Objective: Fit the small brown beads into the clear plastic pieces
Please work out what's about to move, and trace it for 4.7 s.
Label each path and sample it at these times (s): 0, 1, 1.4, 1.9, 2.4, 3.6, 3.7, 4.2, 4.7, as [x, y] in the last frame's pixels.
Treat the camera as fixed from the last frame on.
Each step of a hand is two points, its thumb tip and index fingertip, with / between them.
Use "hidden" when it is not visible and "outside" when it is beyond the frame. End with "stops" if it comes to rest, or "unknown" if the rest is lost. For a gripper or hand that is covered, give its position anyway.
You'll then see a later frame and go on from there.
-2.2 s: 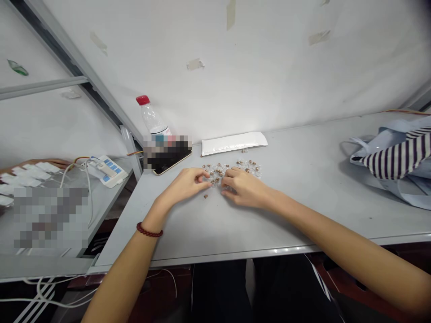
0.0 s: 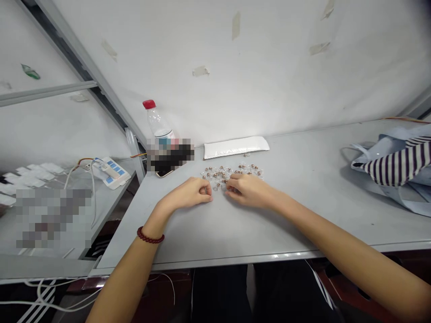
left hand: [212, 198]/[210, 199] [213, 202]/[209, 203] [222, 185]/[222, 181] [227, 184]/[225, 188] [211, 182]/[209, 185] [220, 183]/[214, 185] [220, 184]/[215, 187] [246, 165]/[242, 170] [208, 185]/[206, 188]
right hand: [228, 192]/[230, 193] [228, 184]/[227, 187] [225, 183]/[224, 185] [222, 182]/[223, 184] [231, 180]/[235, 187] [240, 171]/[235, 175] [240, 172]/[235, 176] [240, 172]/[235, 176] [239, 181]/[233, 182]

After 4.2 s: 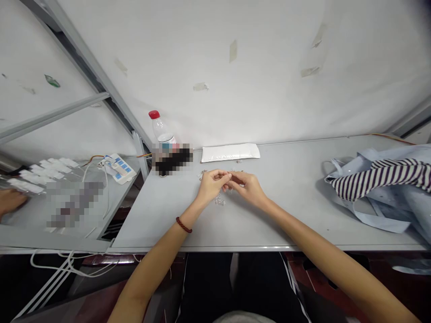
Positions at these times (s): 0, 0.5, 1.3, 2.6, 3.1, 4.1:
left hand: [232, 176]/[230, 179] [202, 188]/[200, 191] [210, 185]/[209, 187] [219, 181]/[217, 183] [224, 185]/[223, 182] [227, 180]/[221, 187]

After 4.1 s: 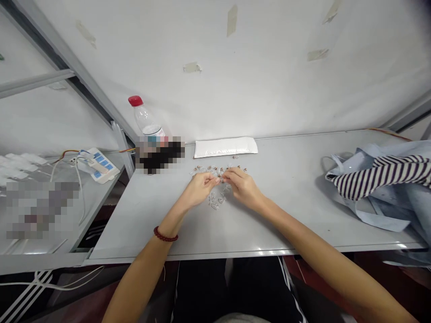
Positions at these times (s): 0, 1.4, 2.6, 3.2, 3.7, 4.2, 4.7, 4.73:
bunch of small brown beads: hidden [176, 173] hidden hidden hidden [203, 173] hidden hidden
left hand: [224, 179]/[216, 187] [182, 165]/[184, 170] [191, 193]/[181, 200] [228, 163]/[221, 179] [223, 159]/[220, 170] [210, 165]/[209, 170] [245, 198]/[239, 202] [250, 208]/[244, 209]
right hand: [229, 177]/[221, 180] [227, 181]/[223, 180] [222, 184]/[217, 181] [223, 176]/[220, 182] [225, 176]/[226, 183] [242, 169]/[238, 170] [246, 182]/[248, 181] [245, 182]/[248, 181]

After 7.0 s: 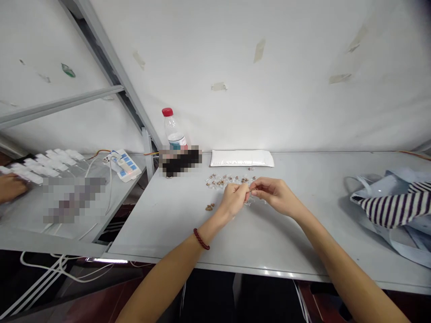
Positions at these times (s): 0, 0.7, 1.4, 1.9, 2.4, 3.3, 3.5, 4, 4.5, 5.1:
bunch of small brown beads: hidden [229, 185] [224, 183] [220, 181] [228, 186] hidden hidden [224, 184] [226, 185] [230, 186]
left hand: [247, 190]/[243, 200] [236, 178]/[235, 184] [247, 180]/[245, 197] [228, 174]/[226, 180] [235, 178]/[235, 186] unknown
right hand: [253, 191]/[251, 194] [259, 194]/[260, 196] [251, 190]/[249, 192] [256, 189]/[255, 192] [249, 194]/[250, 195] [247, 189]/[244, 190] [250, 190]/[249, 191] [257, 184]/[252, 182] [253, 185]/[249, 184] [255, 187]/[251, 185]

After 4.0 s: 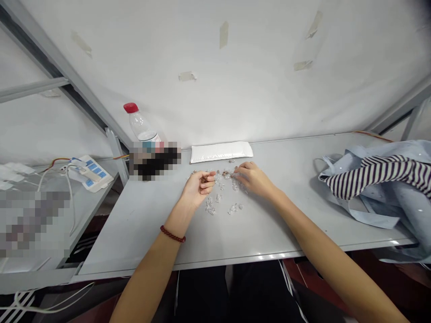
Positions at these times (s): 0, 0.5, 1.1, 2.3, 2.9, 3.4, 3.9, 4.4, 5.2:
left hand: [210, 176]/[213, 173] [225, 173]/[226, 185] [212, 173]/[215, 179] [227, 175]/[223, 187] [211, 172]/[209, 177] [208, 177]/[210, 174] [219, 171]/[218, 183] [211, 169]/[210, 180] [215, 172]/[217, 176]
right hand: [237, 175]/[233, 173] [233, 177]/[229, 177] [235, 178]/[231, 177] [230, 184]/[228, 183] [232, 184]/[233, 186] [227, 176]/[227, 177] [224, 182]/[223, 180] [227, 183]/[225, 181] [225, 169]/[220, 171]

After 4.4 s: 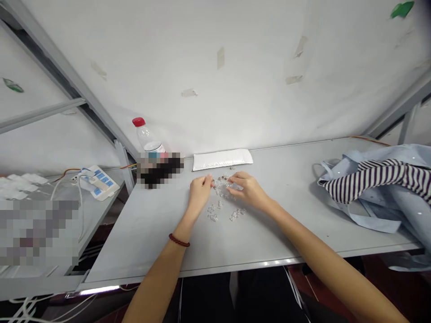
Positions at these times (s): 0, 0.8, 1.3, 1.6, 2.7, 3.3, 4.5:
bunch of small brown beads: hidden [210, 188] [204, 185] [201, 183] hidden [204, 183] hidden
left hand: [213, 176]/[212, 187] [216, 179]/[218, 183] [218, 176]/[215, 186] [207, 176]/[206, 181] [220, 177]/[220, 189] [210, 175]/[209, 181] [225, 181]/[220, 193]
right hand: [228, 189]/[226, 187] [226, 176]/[221, 178] [225, 183]/[222, 185] [230, 182]/[230, 185] [225, 184]/[220, 184] [235, 174]/[232, 174] [228, 179]/[222, 183]

